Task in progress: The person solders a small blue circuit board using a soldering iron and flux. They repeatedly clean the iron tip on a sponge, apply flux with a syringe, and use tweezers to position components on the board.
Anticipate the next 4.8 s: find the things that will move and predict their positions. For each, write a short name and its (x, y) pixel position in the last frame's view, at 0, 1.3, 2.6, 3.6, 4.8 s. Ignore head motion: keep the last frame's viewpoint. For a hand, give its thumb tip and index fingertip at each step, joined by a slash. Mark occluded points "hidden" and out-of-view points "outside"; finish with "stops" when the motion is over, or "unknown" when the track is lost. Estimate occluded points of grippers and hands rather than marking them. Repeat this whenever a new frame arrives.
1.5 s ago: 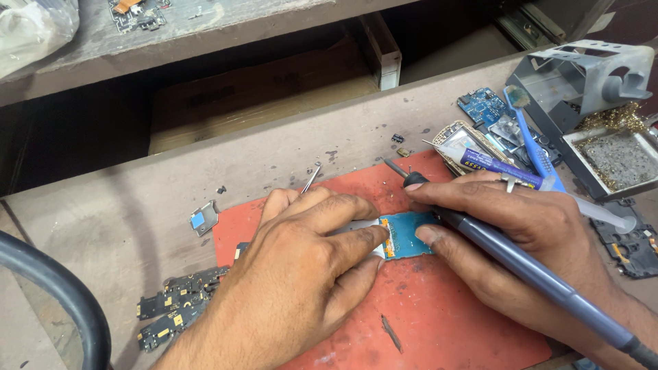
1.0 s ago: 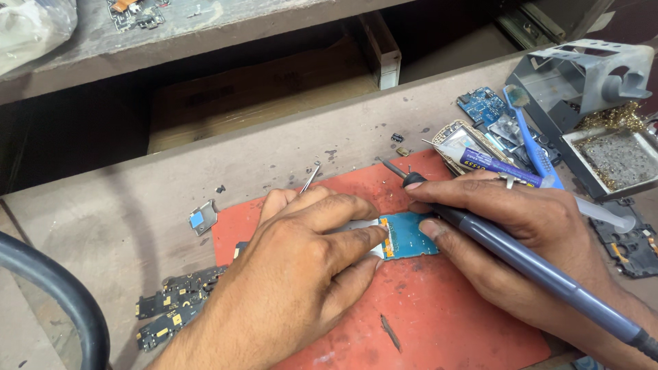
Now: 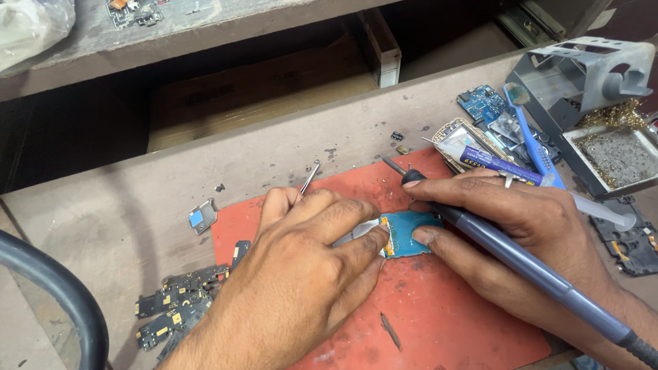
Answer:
blue-handled soldering iron: (519, 258) (564, 189) (541, 236) stops
right hand: (429, 239)/(420, 191) (504, 180)/(486, 195) (454, 239)/(451, 221) stops

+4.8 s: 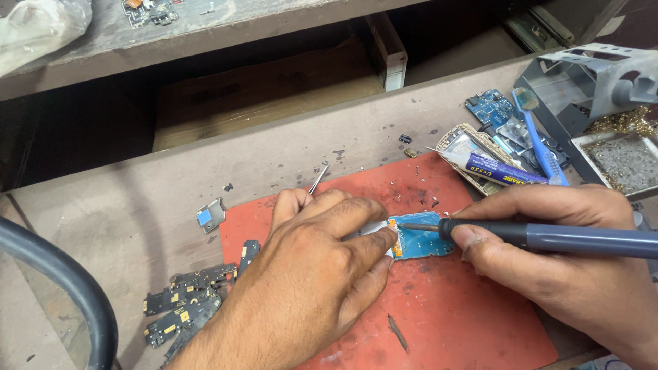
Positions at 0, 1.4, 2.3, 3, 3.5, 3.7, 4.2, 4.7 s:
blue-handled soldering iron: (552, 237) (557, 228) (557, 229) (559, 250) stops
left hand: (386, 273)/(393, 241) (387, 274)/(394, 238) (374, 282)/(401, 250) stops
right hand: (466, 240)/(462, 222) (477, 224)/(469, 211) (476, 226)/(469, 211) (481, 258)/(472, 244) stops

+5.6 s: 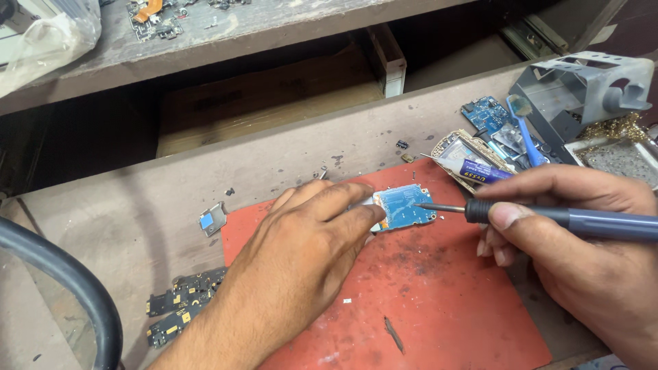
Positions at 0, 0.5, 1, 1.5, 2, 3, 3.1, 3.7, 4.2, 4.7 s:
blue-handled soldering iron: (576, 221) (617, 180) outside outside (570, 205) (560, 227) stops
flux syringe with blue label: (496, 177) (496, 177) (544, 191) (447, 17) (317, 110) (326, 125) (327, 125) (331, 125) (336, 127) (338, 130)
left hand: (365, 241)/(376, 211) (366, 229)/(380, 186) (483, 181)/(519, 167) (412, 72)/(419, 24) (335, 151)/(251, 21) (348, 165)/(244, 34) (348, 163)/(245, 31) (351, 162)/(255, 24) (353, 164)/(263, 23) (351, 166)/(269, 28)
right hand: (503, 212)/(483, 191) (562, 180)/(538, 151) outside outside (488, 200)/(474, 188) (482, 226)/(469, 204) stops

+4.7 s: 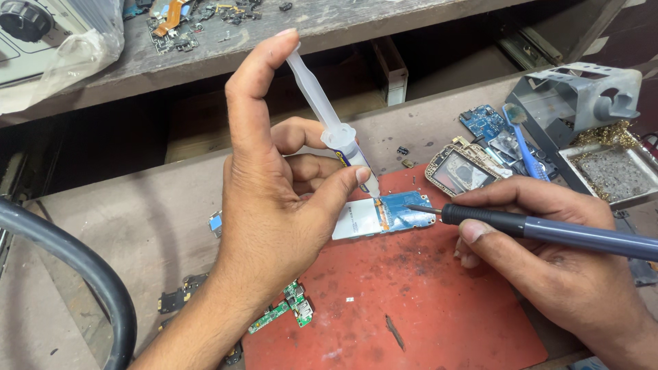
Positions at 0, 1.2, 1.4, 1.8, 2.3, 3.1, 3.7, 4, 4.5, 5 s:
blue-handled soldering iron: (548, 230) (548, 230) (547, 231) (547, 230) (546, 231) (545, 231) (538, 234) stops
flux syringe with blue label: (339, 137) (342, 142) (343, 143) (344, 144) (345, 143) (347, 146) (348, 149) (350, 151) (352, 154) (354, 155)
left hand: (351, 171)/(276, 42) (351, 174)/(283, 46) (352, 175)/(284, 46) (354, 172)/(288, 47) (351, 171)/(290, 47) (354, 173)/(294, 48) (356, 175)/(296, 51) (359, 178)/(300, 51) (363, 180)/(305, 56) (363, 181)/(309, 57)
right hand: (473, 229)/(461, 210) (474, 228)/(461, 206) (475, 228)/(461, 206) (474, 229)/(460, 206) (473, 233)/(459, 206) (473, 232)/(459, 206) (469, 228)/(454, 200) stops

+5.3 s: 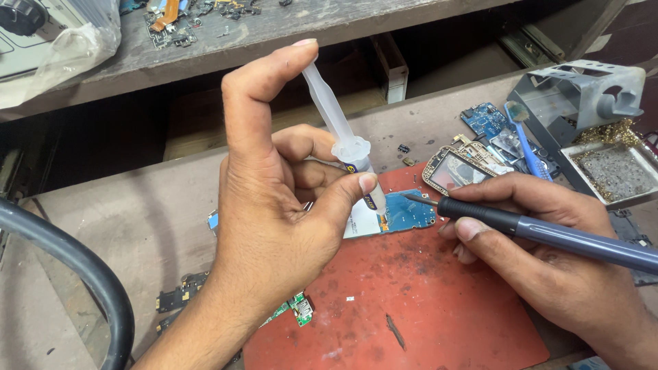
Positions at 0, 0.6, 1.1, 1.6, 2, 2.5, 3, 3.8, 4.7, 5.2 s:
blue-handled soldering iron: (539, 232) (540, 232) (540, 232) (540, 232) (543, 232) (543, 235) (547, 236) (619, 180) outside outside
flux syringe with blue label: (352, 150) (350, 145) (347, 141) (344, 134) (321, 104) (405, 130) (417, 144) (405, 144) stops
left hand: (361, 175)/(303, 48) (358, 171)/(298, 43) (354, 168)/(292, 43) (349, 158)/(283, 36) (330, 133)/outside (359, 150)/(396, 111) (378, 137)/(401, 127) (314, 182)/(325, 151) (534, 109)/(574, 87) (524, 110)/(584, 72)
right hand: (470, 225)/(453, 198) (470, 225)/(454, 198) (468, 225)/(452, 198) (469, 225)/(453, 198) (472, 224)/(456, 198) (471, 227)/(455, 201) (472, 230)/(456, 202) (562, 166)/(532, 176) (627, 147)/(627, 129) (633, 135)/(643, 114)

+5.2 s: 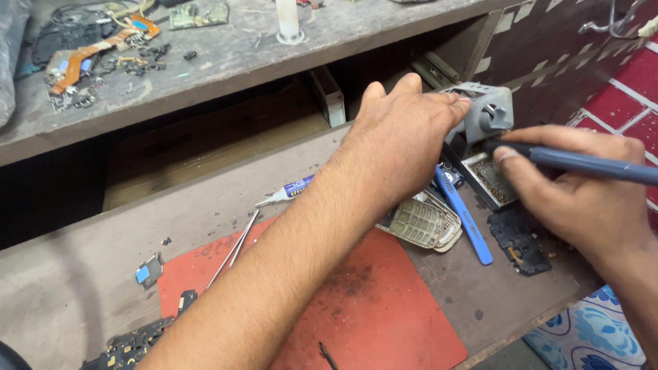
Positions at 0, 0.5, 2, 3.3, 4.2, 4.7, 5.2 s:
blue-handled soldering iron: (565, 160) (579, 157) (588, 160) (604, 161) (616, 165) outside (522, 58)
white translucent plastic tube: (288, 18) (288, 18) (288, 18) (288, 18) (285, 5) outside (296, 18)
left hand: (423, 136)/(463, 101) (419, 142)/(465, 99) (416, 146)/(471, 97) (416, 149)/(470, 98) (369, 14)/(356, 6) (287, 3)/outside (291, 41)/outside
right hand: (506, 151)/(511, 133) (514, 154)/(512, 137) (515, 153)/(518, 135) (529, 149)/(528, 137) (566, 147)/(558, 137) outside (465, 45)/(445, 33)

